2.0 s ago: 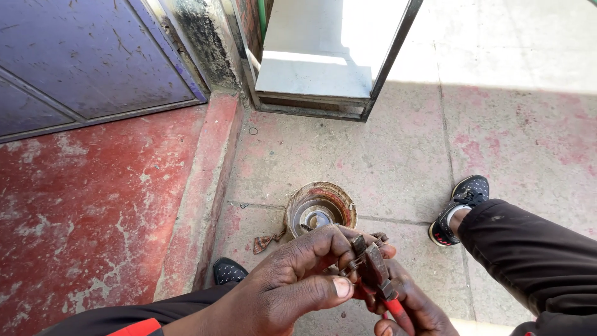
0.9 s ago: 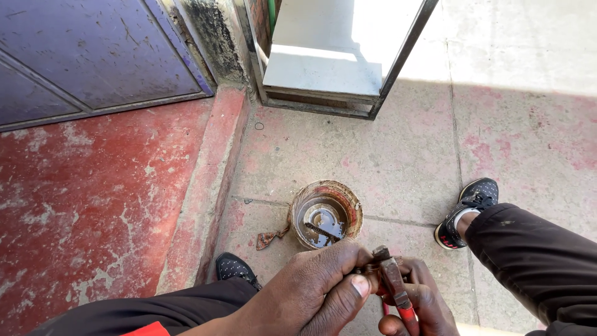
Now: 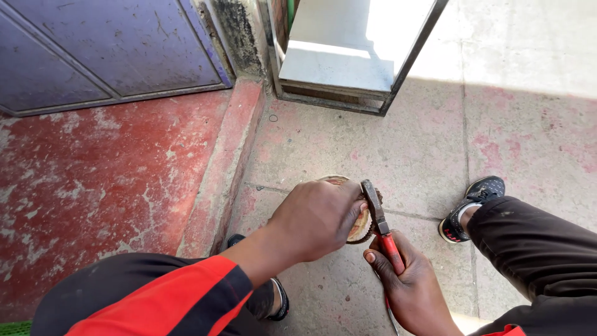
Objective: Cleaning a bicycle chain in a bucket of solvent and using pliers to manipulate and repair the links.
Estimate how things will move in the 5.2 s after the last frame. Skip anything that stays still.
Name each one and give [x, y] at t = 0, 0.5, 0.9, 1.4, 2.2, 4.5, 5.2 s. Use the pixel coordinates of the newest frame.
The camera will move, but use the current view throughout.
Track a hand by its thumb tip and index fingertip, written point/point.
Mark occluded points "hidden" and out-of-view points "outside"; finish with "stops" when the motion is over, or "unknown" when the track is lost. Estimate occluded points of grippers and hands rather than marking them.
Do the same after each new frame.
rusty bicycle chain: [364, 237] [362, 230] [363, 204] [364, 197] [364, 213] [345, 215] [351, 216]
dark-jawed pliers with red handles: [382, 224] [384, 223] [384, 228] [387, 234] [388, 243] [385, 242] [396, 224]
left hand: [361, 205]/[350, 201] [358, 194]/[355, 218] [366, 204]/[349, 208] [372, 211]/[357, 213] [364, 218]/[357, 217] [372, 277]/[363, 284] [379, 263]/[378, 261]
right hand: [366, 252]/[378, 262] [369, 251]/[377, 256] [390, 267]/[370, 260] [390, 266]/[375, 264] [388, 274]/[377, 278] [389, 275]/[372, 274] [398, 256]/[381, 262]

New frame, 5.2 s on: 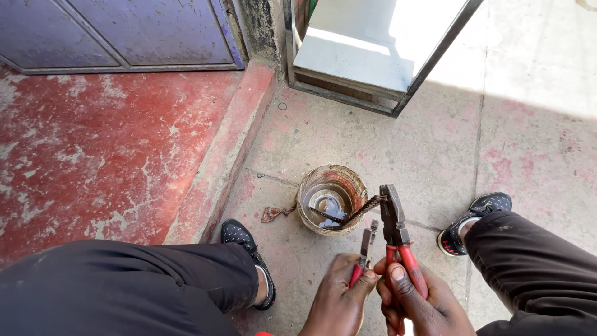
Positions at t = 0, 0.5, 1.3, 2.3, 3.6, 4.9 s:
rusty bicycle chain: [349, 218] [346, 212] [338, 211] [335, 206] [336, 206] [341, 200]
dark-jawed pliers with red handles: [396, 233] [390, 232] [380, 238] [371, 243] [372, 246] [379, 251]
silver-jawed pliers with pink-red handles: [363, 259] [360, 248] [351, 236] [349, 241] [346, 237] [347, 230]
left hand: [372, 271]/[371, 268] [366, 268]/[377, 273] [359, 264]/[367, 274] [358, 265]/[351, 286] [340, 242]/[357, 271] [343, 239]/[357, 270]
right hand: [394, 267]/[375, 270] [384, 260]/[377, 262] [377, 269]/[375, 269] [373, 277]/[370, 278] [362, 269]/[364, 279] [364, 280]/[367, 266]

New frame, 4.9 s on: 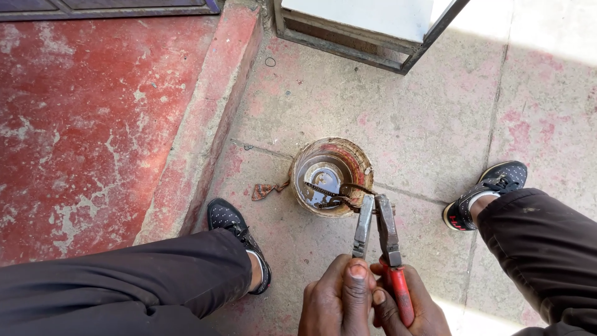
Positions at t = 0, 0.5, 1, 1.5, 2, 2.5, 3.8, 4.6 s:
silver-jawed pliers with pink-red handles: [359, 246] [360, 247] [362, 253] [361, 254] [368, 255] [362, 254] [364, 254] [356, 255]
left hand: [355, 265]/[371, 295] [356, 265]/[375, 296] [373, 296]/[371, 277] [372, 296]/[369, 288] [363, 290]/[361, 284] [358, 297]/[361, 285] [366, 304]/[370, 296] [372, 285]/[357, 258]
right hand: [375, 290]/[376, 268] [383, 290]/[377, 260] [384, 290]/[376, 273] [383, 290]/[375, 271] [372, 278]/[370, 273] [377, 296]/[377, 276] [390, 268]/[387, 287] [371, 299]/[373, 280]

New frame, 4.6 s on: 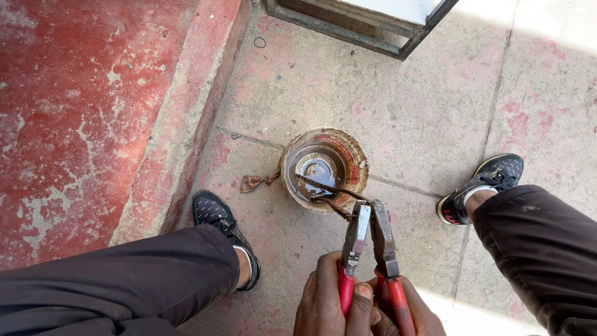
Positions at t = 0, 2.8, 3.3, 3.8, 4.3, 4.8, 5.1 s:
rusty bicycle chain: [341, 198] [342, 221] [392, 253] [395, 265] [395, 270] [380, 268] [373, 267]
dark-jawed pliers with red handles: [388, 263] [414, 286] [462, 323] outside outside [500, 322] [471, 329]
silver-jawed pliers with pink-red handles: [351, 258] [328, 289] stops
left hand: [367, 292]/[351, 260] [329, 256]/[328, 247] [414, 306]/[408, 301] [402, 298]/[404, 299] [411, 320]/[417, 310] [408, 312]/[406, 286] [410, 318]/[410, 288]
right hand: [365, 304]/[367, 282] [430, 281]/outside [397, 306]/[424, 290] [409, 320]/[444, 300] [437, 334]/[468, 309] [447, 330]/[445, 304] [417, 329]/[431, 300]

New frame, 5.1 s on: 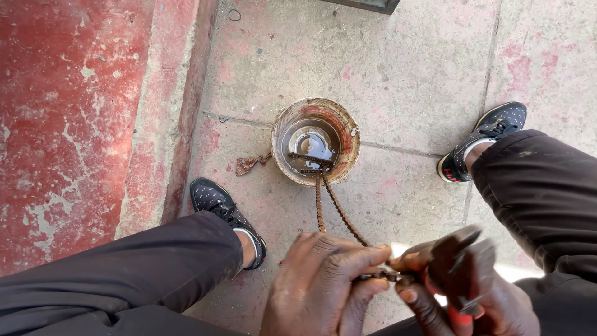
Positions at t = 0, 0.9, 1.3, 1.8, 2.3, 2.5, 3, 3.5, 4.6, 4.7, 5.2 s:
rusty bicycle chain: [354, 233] [338, 233] [324, 244] [332, 260] [259, 267] [263, 209] [348, 141] [320, 291] [313, 268] [318, 267] [346, 335]
dark-jawed pliers with red handles: [462, 285] [385, 234] [374, 241] [349, 257] stops
left hand: [382, 281]/[386, 251] [366, 264]/[361, 262] [345, 273]/[345, 259] [339, 274]/[335, 242] [268, 265]/[271, 250] [283, 185]/[292, 166] [340, 150]/[340, 87] unknown
right hand: [407, 290]/[419, 261] [374, 267]/[392, 244] unknown

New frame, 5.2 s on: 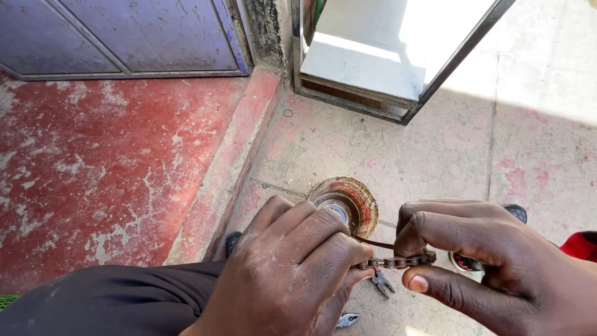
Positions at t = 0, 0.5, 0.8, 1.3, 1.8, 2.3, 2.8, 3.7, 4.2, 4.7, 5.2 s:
rusty bicycle chain: [390, 262] [392, 280] [389, 280] [388, 277] [391, 263] [388, 280] [389, 274] [390, 279] [387, 254] [380, 259] [381, 267]
left hand: [369, 263]/[358, 263] [381, 270]/[370, 275] [385, 277]/[365, 278] [391, 281]/[382, 263] [378, 275]/[373, 265] [378, 268]/[362, 278] [386, 273]/[373, 272] [398, 294]/[382, 274] [365, 266]/[366, 256] [362, 262]/[363, 251] [376, 270]/[369, 266]
right hand: [409, 274]/[410, 277] [409, 297]/[395, 271] [398, 294]/[387, 273] [401, 290]/[385, 271] [409, 266]/[406, 260] [400, 279]/[394, 275] [421, 286]/[393, 273] [401, 289]/[391, 277] [397, 267]/[386, 255] [400, 274]/[389, 256] [399, 279]/[388, 265]

